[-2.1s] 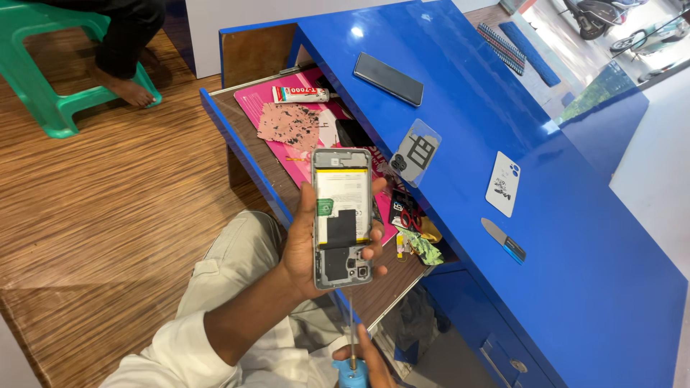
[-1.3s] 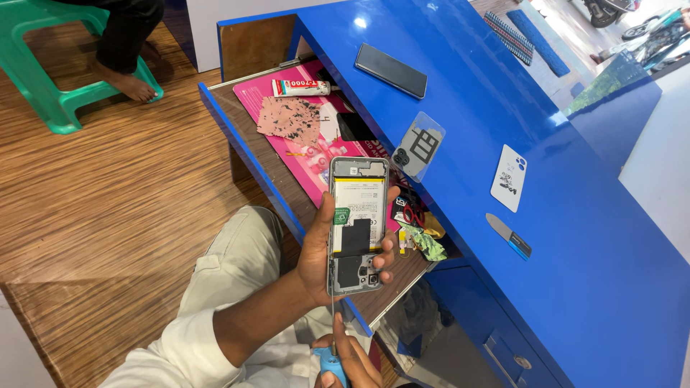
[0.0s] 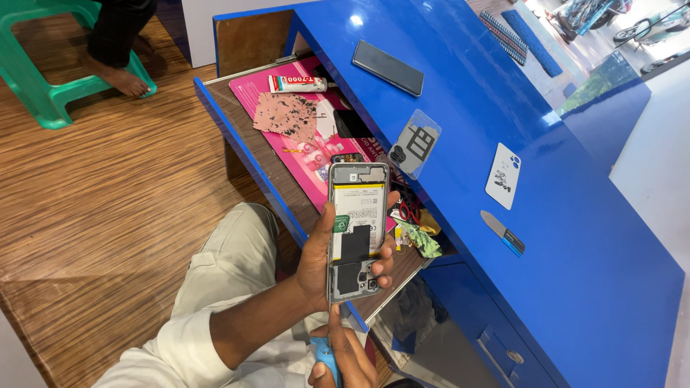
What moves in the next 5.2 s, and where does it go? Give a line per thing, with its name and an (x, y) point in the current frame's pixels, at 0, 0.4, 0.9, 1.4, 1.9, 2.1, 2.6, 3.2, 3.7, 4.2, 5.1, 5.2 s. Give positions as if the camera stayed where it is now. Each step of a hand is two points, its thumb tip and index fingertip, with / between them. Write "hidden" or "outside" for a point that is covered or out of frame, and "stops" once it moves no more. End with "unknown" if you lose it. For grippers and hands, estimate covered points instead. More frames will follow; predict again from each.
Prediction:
opened silver phone with white battery: (357, 231) (357, 233) (354, 233) (351, 222) (352, 226) (353, 225) (352, 222) (356, 226) (290, 210) (321, 198) (329, 196) (329, 196)
blue electric glue remover tool with metal rod: (325, 356) (326, 351) (324, 355) (332, 366) (337, 369) (337, 368) (337, 364) (354, 342) (380, 324) (379, 331) (358, 355) (351, 355)
left hand: (321, 204)/(395, 198) (321, 206)/(392, 200) (316, 208)/(392, 199) (312, 193)/(389, 188) (315, 197)/(391, 193) (314, 197)/(390, 191) (312, 193)/(390, 187) (327, 190)/(397, 199) (270, 187)/(299, 202) (323, 206)/(330, 204) (328, 317)/(336, 303) (318, 321)/(323, 304)
right hand: (322, 353)/(338, 310) (325, 355)/(340, 306) (321, 359)/(339, 316) (324, 370)/(339, 326) (325, 366)/(357, 321) (325, 366)/(365, 320) (328, 365)/(364, 321) (347, 334)/(362, 299) (373, 325)/(395, 295) (372, 329)/(394, 302) (363, 341)/(367, 313) (350, 347)/(357, 320)

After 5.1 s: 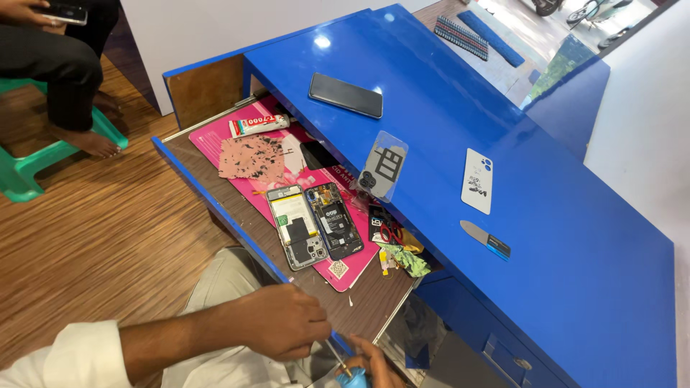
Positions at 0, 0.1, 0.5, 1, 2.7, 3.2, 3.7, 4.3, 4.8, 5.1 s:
blue electric glue remover tool with metal rod: (354, 378) (348, 379) outside outside hidden hidden (294, 314) (350, 300) (335, 273) (335, 277)
left hand: (307, 350)/(313, 334) (298, 355)/(301, 337) (286, 350)/(281, 340) (281, 332)/(278, 330) (267, 302)/(254, 298) (230, 284)/(239, 281) (270, 330)/(275, 325) (257, 221)/(265, 216) (272, 213)/(284, 215) (309, 223)/(296, 212)
right hand: (357, 362)/(358, 332) (345, 370)/(349, 341) outside/(340, 341) outside/(351, 336) unknown

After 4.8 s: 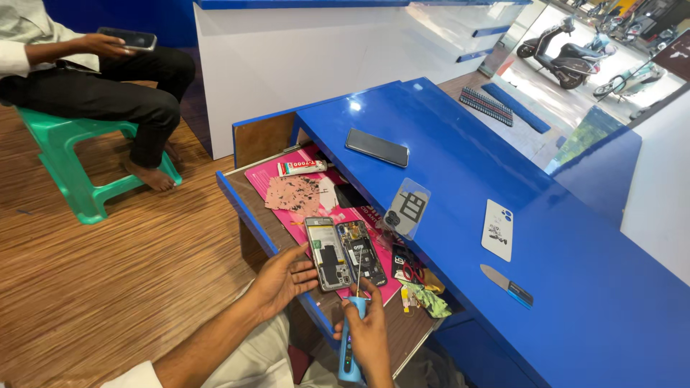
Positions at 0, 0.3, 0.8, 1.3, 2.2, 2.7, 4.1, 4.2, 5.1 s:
opened silver phone with white battery: (328, 253) (327, 252) (311, 248) (309, 256) (322, 275) (322, 276) (324, 283) (325, 284) (316, 324)
blue electric glue remover tool with metal rod: (355, 310) (354, 314) (363, 331) (369, 353) (310, 383) (310, 383) (307, 374) (307, 374) (369, 352)
left hand: (302, 246)/(312, 251) (334, 259)/(322, 249) (308, 259)/(308, 234) (274, 241)/(326, 235) (284, 251)/(337, 239) (285, 256)/(338, 242) (290, 266)/(344, 262) (289, 270)/(342, 259) (306, 275)/(352, 303)
right hand: (346, 303)/(362, 282) (348, 307)/(362, 285) (363, 331)/(377, 296) (375, 358)/(376, 320) outside/(319, 344) (307, 387)/(316, 345) (304, 381)/(318, 335) (304, 378)/(318, 334) (376, 358)/(373, 317)

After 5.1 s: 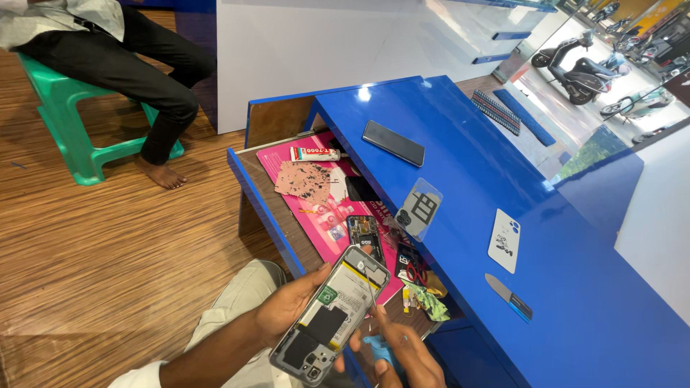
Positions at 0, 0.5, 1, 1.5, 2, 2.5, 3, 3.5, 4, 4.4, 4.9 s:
opened silver phone with white battery: (330, 315) (330, 324) (330, 327) (332, 330) (331, 332) (334, 333) (327, 334) (325, 337) (321, 339) (300, 336) (301, 345)
blue electric glue remover tool with metal rod: (378, 348) (378, 347) (378, 350) (377, 356) (377, 356) (379, 357) (380, 359) (383, 361) (394, 364) (422, 361) (426, 362)
left hand: (324, 264)/(369, 298) (336, 273)/(380, 271) (334, 275)/(378, 276) (335, 279)/(380, 277) (335, 281)/(379, 281) (335, 283)/(378, 280) (333, 283)/(375, 284) (335, 283)/(373, 328) (335, 284)/(372, 325) (335, 269)/(372, 315) (338, 270)/(365, 317)
right hand: (385, 355)/(385, 314) (386, 355)/(383, 313) (384, 356)/(384, 316) (385, 363)/(380, 319) (382, 361)/(380, 318) (382, 363)/(382, 319) (387, 367)/(386, 317) (389, 371)/(383, 315) (395, 373)/(390, 317) (426, 380)/(406, 320) (428, 386)/(405, 331)

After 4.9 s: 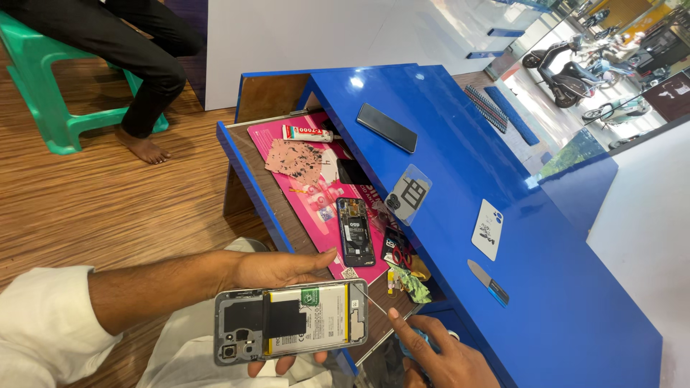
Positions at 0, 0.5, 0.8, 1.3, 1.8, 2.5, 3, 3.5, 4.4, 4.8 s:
opened silver phone with white battery: (291, 320) (288, 324) (289, 328) (293, 330) (292, 334) (358, 287) (334, 244) (321, 226) (328, 244) (330, 245)
blue electric glue remover tool with metal rod: (410, 341) (420, 344) (417, 345) (413, 345) (416, 351) (397, 340) (348, 338) outside (333, 385) (336, 384)
left hand: (331, 249)/(355, 296) (332, 252)/(355, 302) (337, 260)/(351, 311) (340, 259)/(348, 328) (342, 260)/(353, 325) (300, 193)/(349, 252) (345, 253)/(369, 242) (298, 215)/(344, 215) (306, 237)/(354, 237) (309, 240)/(357, 234)
right hand: (410, 364)/(392, 311) (418, 365)/(396, 316) (416, 365)/(392, 320) (412, 366)/(383, 322) (413, 371)/(397, 317) (387, 320)/(391, 306) (361, 338)/(359, 311) outside/(321, 353) outside/(337, 358) outside/(340, 354)

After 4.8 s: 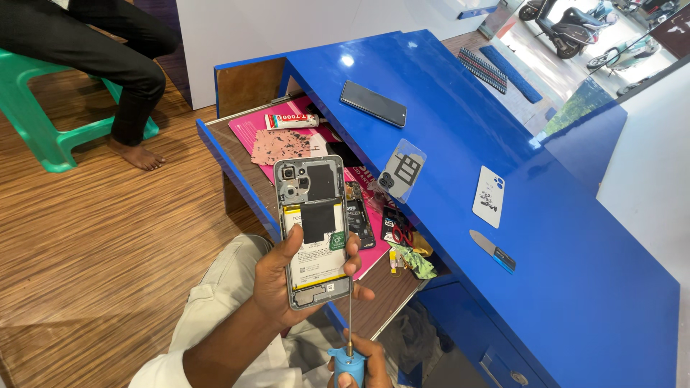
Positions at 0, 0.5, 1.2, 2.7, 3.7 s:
blue electric glue remover tool with metal rod: (348, 364) (351, 361) (354, 360) (357, 365) (362, 375)
left hand: (290, 228)/(341, 217) (291, 231)/(344, 221) (292, 235)/(352, 222) (296, 236)/(355, 226) (285, 224)/(342, 209)
right hand: (342, 370)/(350, 335) (346, 368)/(355, 332) (348, 363)/(359, 330) (350, 367)/(365, 333) (370, 332)/(360, 338)

